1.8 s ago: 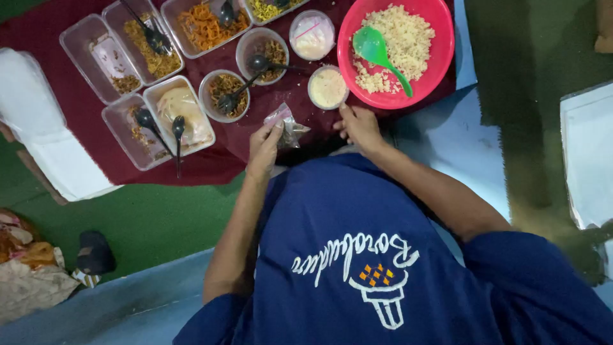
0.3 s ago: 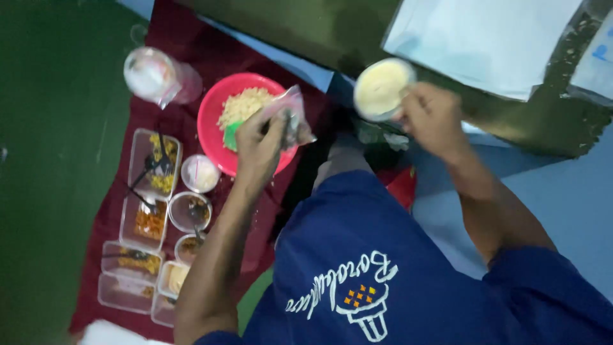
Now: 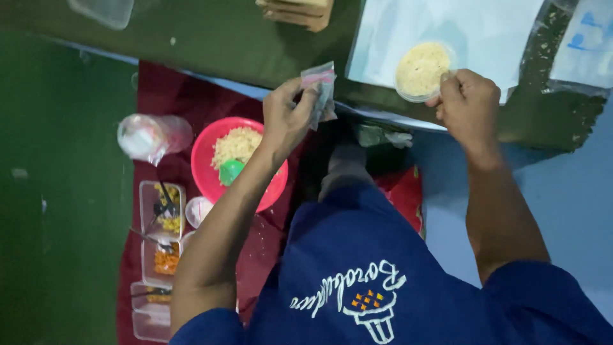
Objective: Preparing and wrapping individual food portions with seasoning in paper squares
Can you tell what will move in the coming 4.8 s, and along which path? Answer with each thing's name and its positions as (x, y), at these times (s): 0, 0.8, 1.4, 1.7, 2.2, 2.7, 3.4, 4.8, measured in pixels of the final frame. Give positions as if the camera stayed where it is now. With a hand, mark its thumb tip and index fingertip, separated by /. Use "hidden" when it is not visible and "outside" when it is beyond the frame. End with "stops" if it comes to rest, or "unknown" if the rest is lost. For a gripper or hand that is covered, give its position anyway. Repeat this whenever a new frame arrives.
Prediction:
small round clear plastic cup: (425, 72) (429, 65) (427, 66) (431, 63) (436, 61) (439, 58) (432, 63) (434, 63)
round molded rice portion: (423, 69) (428, 64) (426, 65) (430, 62) (435, 59) (439, 57) (430, 61) (433, 62)
small clear seasoning bag: (320, 93) (338, 53) stops
left hand: (316, 87)/(317, 87) (317, 36)/(311, 32) (307, 35)/(306, 42) (298, 49)/(302, 63) (301, 47)/(303, 73) (301, 55)/(301, 80) (303, 41)/(303, 38) (404, 76)/(395, 28)
right hand: (441, 77)/(437, 97) (459, 58)/(454, 68) (447, 61)/(453, 60) (454, 57)/(458, 54) (462, 47)/(461, 51) (471, 42)/(462, 51) (479, 41)/(459, 58) (461, 58)/(464, 56)

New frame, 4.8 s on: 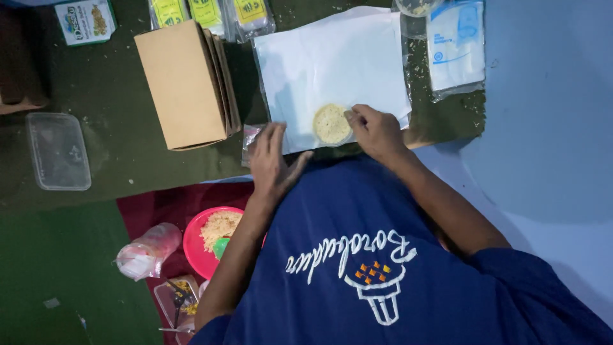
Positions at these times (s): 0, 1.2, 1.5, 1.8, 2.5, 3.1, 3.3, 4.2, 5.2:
small round clear plastic cup: (332, 125) (340, 126) (375, 105) (398, 95) (391, 76) (344, 94) (340, 96) stops
round molded rice portion: (331, 124) (339, 126) (375, 104) (397, 95) (391, 76) (342, 94) stops
left hand: (310, 150)/(285, 125) (352, 157)/(326, 96) (331, 146)/(304, 105) (315, 143)/(305, 123) (304, 138)/(298, 121) (306, 135)/(300, 119) (306, 135)/(300, 119) (324, 129)/(308, 99) (344, 121)/(324, 83)
right hand: (349, 115)/(353, 110) (362, 96)/(326, 116) (403, 82)/(363, 89) (432, 83)/(392, 80) (377, 99)/(398, 49) (330, 117)/(354, 66) (332, 117)/(346, 76) (355, 105)/(371, 73) (342, 110)/(340, 82)

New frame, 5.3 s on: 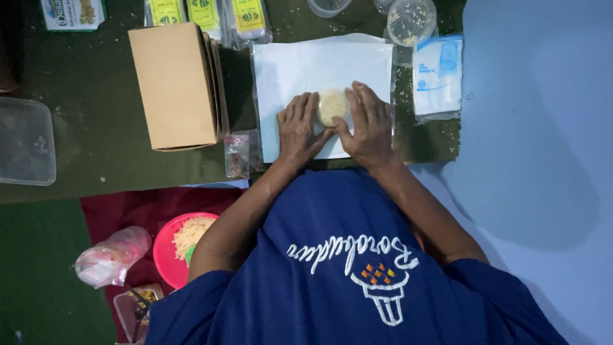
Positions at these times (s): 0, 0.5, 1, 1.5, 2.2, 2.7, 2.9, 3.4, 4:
small round clear plastic cup: (332, 107) (332, 107) (330, 108) (330, 108) (329, 109) (324, 111) (326, 110) (325, 111) (319, 110)
right hand: (333, 117)/(345, 89) (337, 118)/(339, 91) (319, 124)/(334, 87) (327, 130)/(329, 85) (318, 125)/(338, 75) (318, 123)/(323, 90) (316, 124)/(331, 84) (322, 128)/(323, 92) (306, 142)/(310, 109)

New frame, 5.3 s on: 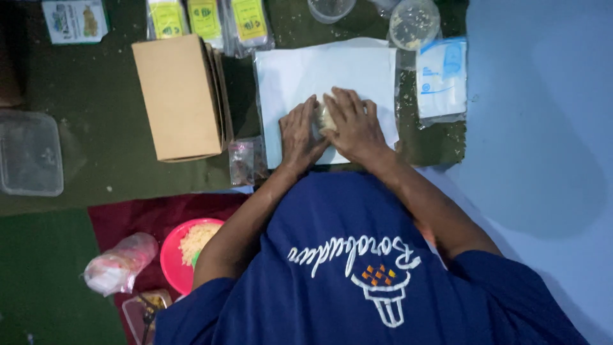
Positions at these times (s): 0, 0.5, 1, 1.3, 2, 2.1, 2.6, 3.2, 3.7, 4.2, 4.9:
small round clear plastic cup: (326, 117) (329, 116) (331, 114) (348, 104) (384, 119) (402, 108) (436, 83) (419, 85) stops
round molded rice portion: (326, 117) (329, 116) (331, 114) (338, 114) stops
left hand: (329, 132)/(314, 97) (330, 134)/(316, 98) (331, 133)/(317, 99) (337, 141)/(312, 97) (339, 142)/(317, 97) (342, 144)/(317, 100) (336, 135)/(320, 101) (313, 127)/(303, 108) (314, 145)/(312, 131) (311, 150)/(310, 136) (316, 150)/(313, 136)
right hand: (323, 130)/(324, 96) (326, 130)/(330, 89) (323, 128)/(333, 87) (340, 120)/(362, 77) (392, 114)/(378, 104) (402, 102)/(394, 98) (446, 91)/(456, 93) (431, 95)/(449, 85) (375, 148)/(378, 133) (360, 149)/(361, 142) (355, 151)/(358, 146)

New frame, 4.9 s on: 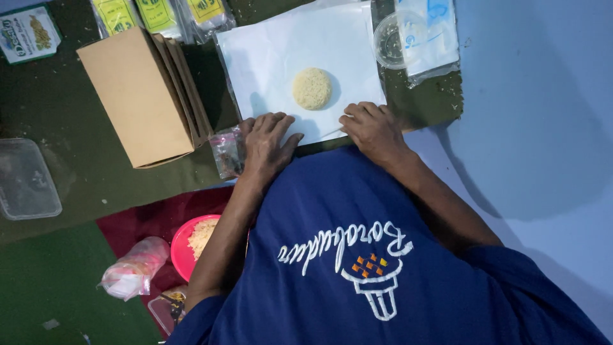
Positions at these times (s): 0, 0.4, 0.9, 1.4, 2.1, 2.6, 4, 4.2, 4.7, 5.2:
left hand: (298, 134)/(293, 120) (311, 144)/(299, 122) (307, 144)/(301, 122) (308, 145)/(302, 121) (300, 132)/(297, 133) (291, 122)/(288, 118) (294, 107)/(281, 98) (311, 120)/(308, 109) (329, 136)/(328, 112) (328, 134)/(325, 111)
right hand: (341, 127)/(343, 121) (337, 123)/(347, 121) (333, 127)/(342, 127) (333, 121)/(341, 123) (343, 123)/(348, 118) (349, 106)/(350, 106) (348, 90)/(354, 92) (350, 89)/(354, 91) (348, 88)/(354, 89) (362, 81)/(373, 84)

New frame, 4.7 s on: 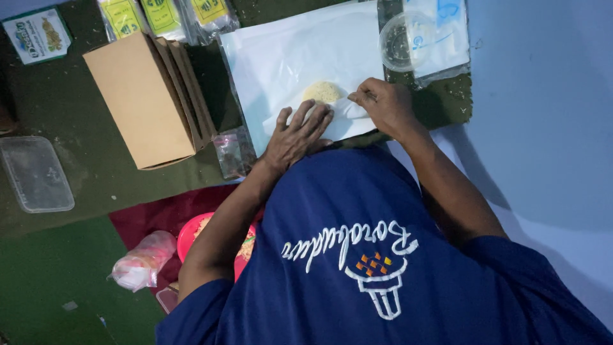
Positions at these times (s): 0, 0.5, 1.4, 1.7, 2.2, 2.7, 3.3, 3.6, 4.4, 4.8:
white wrapping paper sheet: (310, 80) (310, 79) (306, 77) (306, 77) (306, 80) (310, 86) (318, 102) (321, 100) (322, 105) (323, 106)
left hand: (332, 139)/(331, 115) (331, 137)/(328, 113) (330, 139)/(327, 110) (331, 139)/(326, 110) (330, 138)/(326, 110) (329, 135)/(323, 107) (328, 134)/(325, 110) (325, 135)/(319, 119) (306, 130)/(308, 131) (288, 142)/(273, 133)
right hand: (352, 90)/(358, 91) (366, 84)/(378, 86) (295, 41)/(293, 24) (292, 41)/(292, 22) (291, 42)/(296, 32) (325, 72)/(305, 57) (332, 101)/(326, 92) (331, 108)/(334, 108) (336, 102)/(341, 117) (336, 106)/(344, 118)

